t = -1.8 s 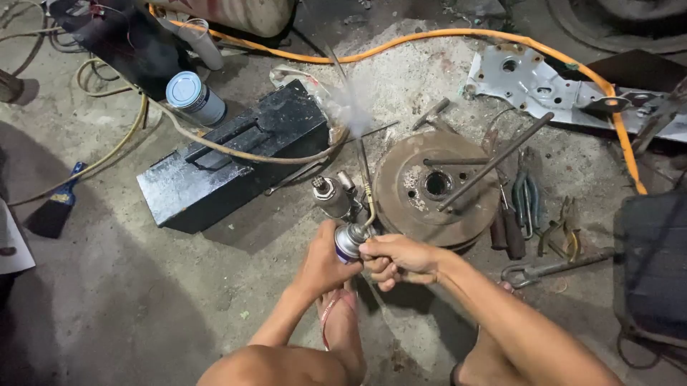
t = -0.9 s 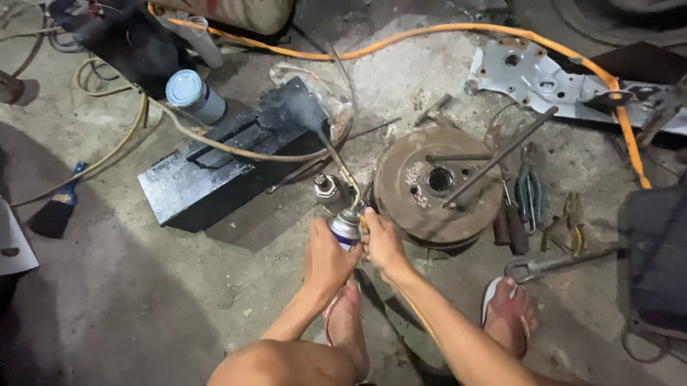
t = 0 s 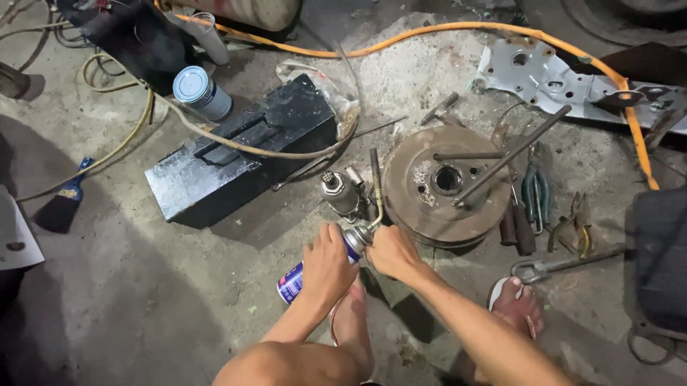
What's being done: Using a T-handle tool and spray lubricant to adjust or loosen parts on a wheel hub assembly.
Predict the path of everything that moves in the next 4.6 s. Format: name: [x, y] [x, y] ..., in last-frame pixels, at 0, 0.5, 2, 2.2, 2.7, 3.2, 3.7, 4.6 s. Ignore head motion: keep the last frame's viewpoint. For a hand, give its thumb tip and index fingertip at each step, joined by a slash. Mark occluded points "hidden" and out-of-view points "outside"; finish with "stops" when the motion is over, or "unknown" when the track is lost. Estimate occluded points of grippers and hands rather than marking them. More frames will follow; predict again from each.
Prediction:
blue and white gas canister with torch nozzle: [318, 264] [316, 269] [381, 131] [380, 108] [261, 228] [299, 280] [302, 296] [322, 275]
left hand: [356, 270]/[336, 237] [355, 275]/[337, 238] [406, 123]/[387, 108] [406, 92]/[386, 73] [292, 184]/[285, 181] [331, 262]/[326, 252] [341, 294]/[337, 273] [367, 273]/[352, 241]
right hand: [369, 240]/[382, 257] [362, 256]/[376, 264] [501, 282]/[489, 265] [504, 284]/[517, 278] [521, 277]/[524, 256] [522, 293]/[535, 281] [513, 286]/[513, 266] [506, 275]/[503, 255]

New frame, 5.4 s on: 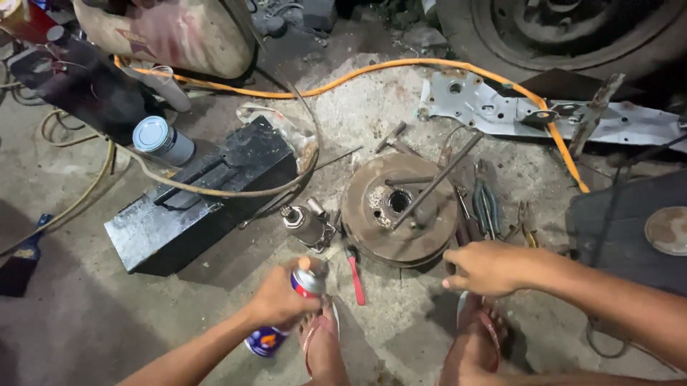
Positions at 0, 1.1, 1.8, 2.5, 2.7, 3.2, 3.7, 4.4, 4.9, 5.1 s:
blue and white gas canister with torch nozzle: [286, 311] [283, 292] [283, 296] [277, 301] [276, 297] [281, 298] [284, 299] [288, 294] [290, 299] [291, 302]
long metal T-handle wrench: [436, 180] [432, 180] [433, 183] [429, 182] [429, 182] [431, 150] [459, 105] [483, 152] [495, 150] [496, 151]
left hand: [320, 307]/[320, 274] [314, 271]/[299, 252] [310, 277]/[292, 242] [320, 291]/[298, 258] [317, 291]/[296, 257] [313, 284]/[300, 254] [318, 283]/[303, 260] [320, 294]/[309, 255] [321, 299]/[321, 266] [331, 291]/[320, 259]
right hand: [444, 286]/[461, 279] [428, 195]/[418, 178] [430, 198]/[424, 178] [443, 188]/[420, 172] [442, 190]/[420, 174] [437, 148]/[437, 157] [471, 102]/[471, 101] [482, 157]/[481, 158] [494, 155]/[497, 151] [496, 158]/[496, 149]

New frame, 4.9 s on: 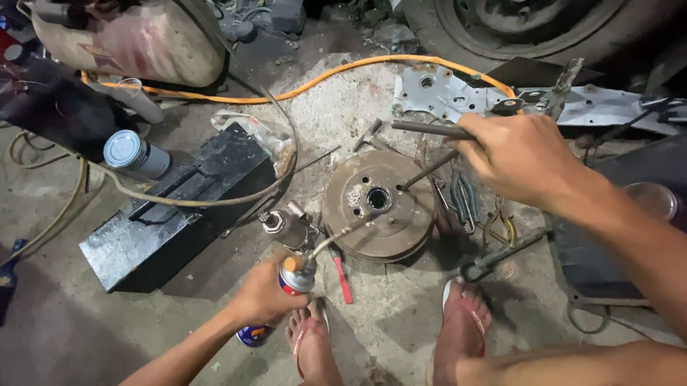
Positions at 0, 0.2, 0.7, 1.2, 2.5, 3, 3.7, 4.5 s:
long metal T-handle wrench: [462, 139] [463, 140] [460, 144] [429, 164] [422, 152] [421, 150] [428, 147] [427, 160]
left hand: [307, 300]/[305, 268] [317, 292]/[304, 261] [300, 280]/[292, 267] [306, 284]/[295, 276] [308, 282]/[301, 272] [306, 284]/[299, 271] [318, 288]/[299, 268] [307, 276]/[292, 270]
right hand: [462, 144]/[464, 140] [463, 147]/[463, 138] [454, 157]/[456, 152] [422, 172]/[431, 173] [411, 172]/[393, 124] [434, 164]/[412, 138] [423, 150]/[418, 141] [409, 168]/[425, 154]

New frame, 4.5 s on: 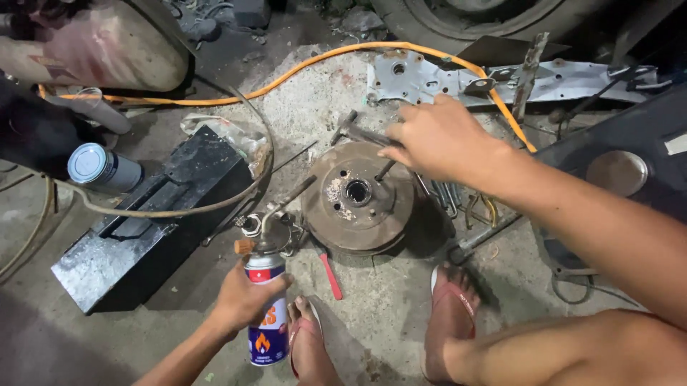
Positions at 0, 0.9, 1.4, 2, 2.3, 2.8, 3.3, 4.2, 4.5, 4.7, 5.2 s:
long metal T-handle wrench: [399, 148] [413, 167] [409, 142] [429, 117] [518, 80] [484, 188] [464, 217] stops
screwdriver with dark brown handle: [436, 212] [436, 212] [436, 212] [436, 212] [436, 212] [436, 212] [436, 212] [463, 190] [417, 177] [402, 174] [393, 171]
left hand: [289, 278]/[274, 273] [294, 285]/[282, 280] [296, 288]/[278, 268] [292, 284]/[278, 274] [291, 283]/[280, 283] [287, 274]/[272, 263] [284, 284]/[270, 262] [292, 280]/[275, 259] [292, 287]/[281, 256] [299, 279]/[285, 264] [293, 278]/[275, 255]
right hand: [381, 158]/[396, 143] [423, 160]/[410, 170] [406, 148]/[409, 156] [429, 115]/[422, 116] [543, 36]/[529, 57] [514, 198]/[512, 204] [475, 198]/[517, 170] [459, 184]/[459, 176] [428, 189]/[430, 170] [411, 179]/[414, 167] [402, 179]/[416, 163]

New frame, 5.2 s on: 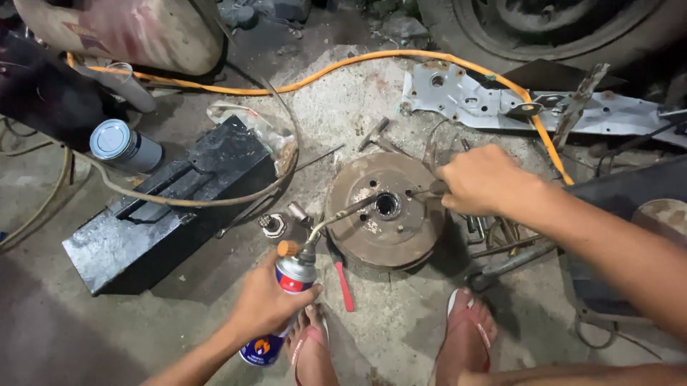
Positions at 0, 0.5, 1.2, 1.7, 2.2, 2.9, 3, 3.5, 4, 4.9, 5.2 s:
blue and white gas canister with torch nozzle: [278, 313] [301, 277] [299, 300] [299, 297] [303, 298] [302, 279] [301, 270] [304, 275] [295, 283] [284, 279] [293, 283]
screwdriver with dark brown handle: [435, 191] [423, 190] [424, 189] [428, 187] [426, 188] [411, 175] [424, 160] [422, 167] [423, 167] [502, 153] [542, 205]
left hand: [317, 289]/[299, 261] [351, 265]/[323, 227] [334, 267]/[312, 249] [349, 278]/[323, 248] [352, 271]/[319, 247] [334, 256]/[313, 228] [332, 264]/[312, 236] [335, 264]/[316, 244] [327, 261]/[308, 231] [317, 260]/[306, 229] [332, 271]/[317, 244]
right hand: [441, 200]/[457, 185] [436, 195]/[441, 190] [434, 195]/[437, 185] [436, 202]/[435, 190] [432, 201]/[429, 188] [389, 172]/[405, 187] [403, 158]/[414, 180] [402, 164]/[421, 183] [403, 167]/[419, 183] [540, 118]/[520, 142] [531, 177]/[527, 206]

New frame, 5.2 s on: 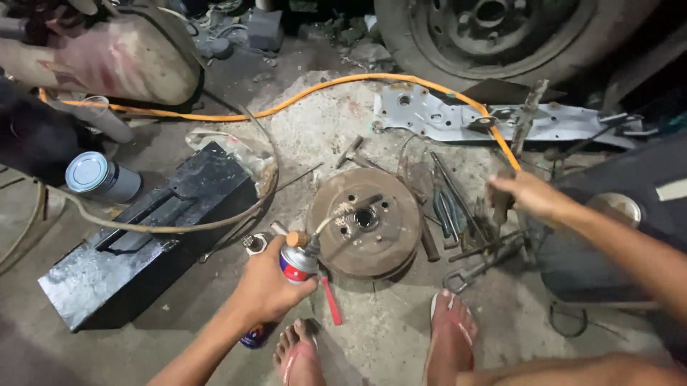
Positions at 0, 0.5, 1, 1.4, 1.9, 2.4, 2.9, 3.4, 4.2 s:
blue and white gas canister with torch nozzle: [277, 295] [258, 318] [258, 315] [256, 308] [253, 312] [256, 303] [244, 316] [247, 329] [258, 325]
long metal T-handle wrench: [470, 217] [470, 217] [470, 217] [470, 217] [470, 217] [490, 224] [518, 199] [522, 155] [419, 196]
screwdriver with dark brown handle: [500, 202] [466, 233] [454, 240] stops
left hand: [313, 280]/[298, 256] [302, 308]/[280, 269] [304, 295]/[273, 261] [304, 298]/[274, 254] [286, 282]/[267, 246] [287, 276]/[263, 246] [284, 297]/[263, 257] [288, 307]/[273, 270] [297, 297]/[271, 269]
right hand: [490, 177]/[489, 204] [467, 219]/[457, 199] [477, 247]/[457, 234] [482, 236]/[488, 228] [502, 229]/[506, 226] [499, 271]/[477, 226] [524, 209]/[504, 181] [525, 138]/[528, 137] [444, 196]/[440, 187]

